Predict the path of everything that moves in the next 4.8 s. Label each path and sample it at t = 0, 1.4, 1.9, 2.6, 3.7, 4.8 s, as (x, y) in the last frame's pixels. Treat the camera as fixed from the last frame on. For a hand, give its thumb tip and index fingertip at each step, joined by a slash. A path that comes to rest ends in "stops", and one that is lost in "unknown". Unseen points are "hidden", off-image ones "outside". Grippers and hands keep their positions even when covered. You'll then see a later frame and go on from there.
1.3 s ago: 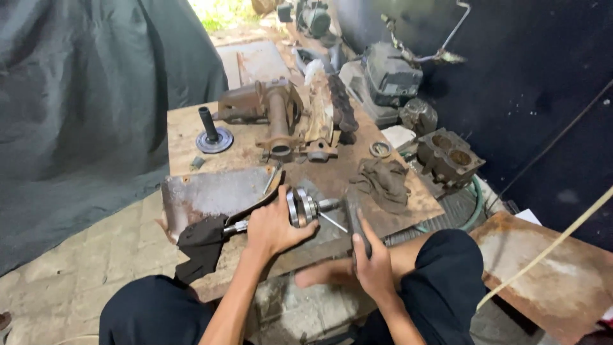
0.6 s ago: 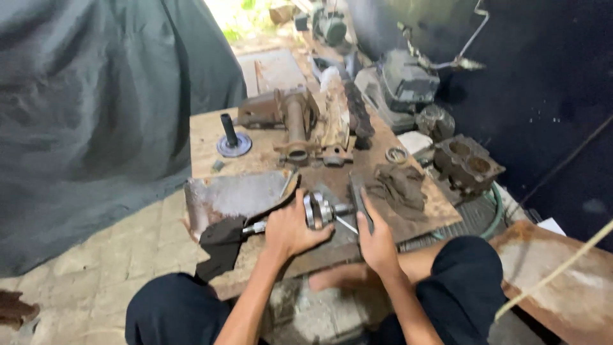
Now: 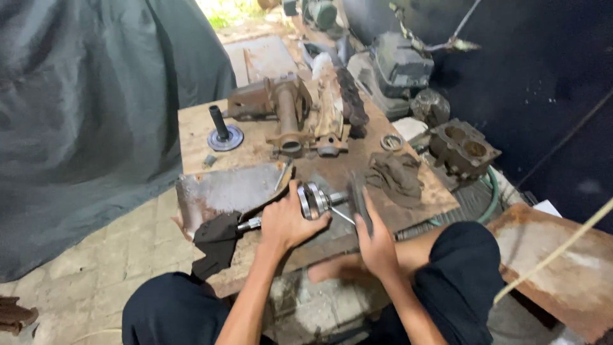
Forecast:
flat dark metal file: (360, 202) (357, 189) (359, 194) (364, 208) (364, 221) (365, 225)
right hand: (358, 218)/(362, 193) (363, 201)/(358, 172) (360, 208)/(359, 175) (364, 227)/(367, 195) (364, 242)/(366, 210) (364, 246)/(365, 218)

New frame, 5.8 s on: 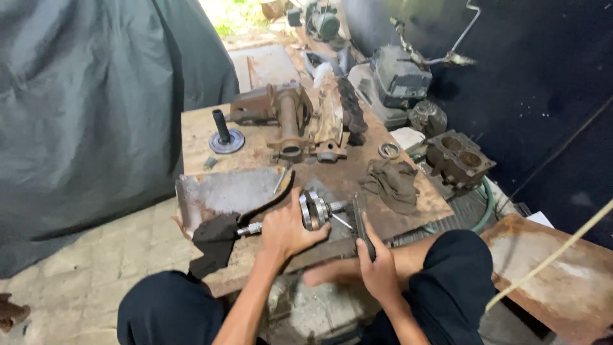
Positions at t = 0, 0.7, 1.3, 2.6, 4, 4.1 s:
flat dark metal file: (363, 225) (369, 219) (363, 204) (363, 230) (364, 211) (360, 208)
right hand: (361, 242)/(362, 218) (365, 232)/(365, 211) (360, 218)/(362, 199) (359, 248)/(364, 220) (362, 224)/(366, 202) (356, 227)/(362, 206)

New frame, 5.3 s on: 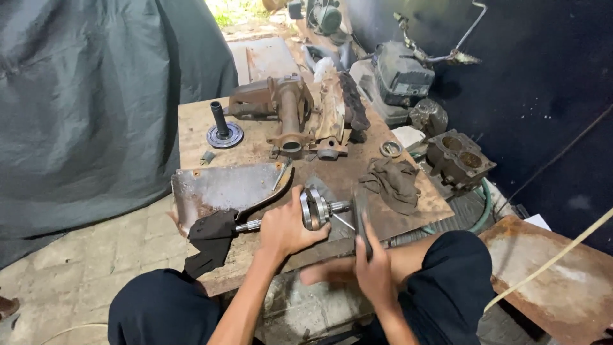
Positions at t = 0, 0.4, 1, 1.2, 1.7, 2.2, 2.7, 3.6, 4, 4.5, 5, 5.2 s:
flat dark metal file: (362, 222) (358, 204) (359, 210) (367, 240) (366, 235) (365, 222) (360, 215) (373, 221) (367, 230) (366, 232) (368, 241) (368, 211)
right hand: (358, 243)/(364, 217) (356, 223)/(359, 202) (352, 228)/(359, 201) (361, 257)/(369, 231) (361, 252)/(368, 227) (361, 240)/(367, 215) (356, 231)/(362, 209) (366, 243)/(372, 215) (360, 241)/(366, 222) (362, 250)/(367, 224) (364, 259)/(369, 230) (364, 229)/(369, 202)

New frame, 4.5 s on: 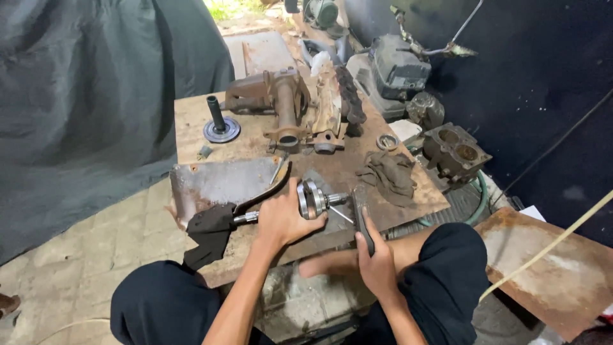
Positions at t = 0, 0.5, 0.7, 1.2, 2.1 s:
flat dark metal file: (363, 220) (365, 230) (365, 200) (367, 205) (363, 227)
right hand: (359, 238)/(364, 213) (361, 247)/(366, 219) (361, 218)/(366, 191) (362, 226)/(368, 202) (359, 245)/(365, 220)

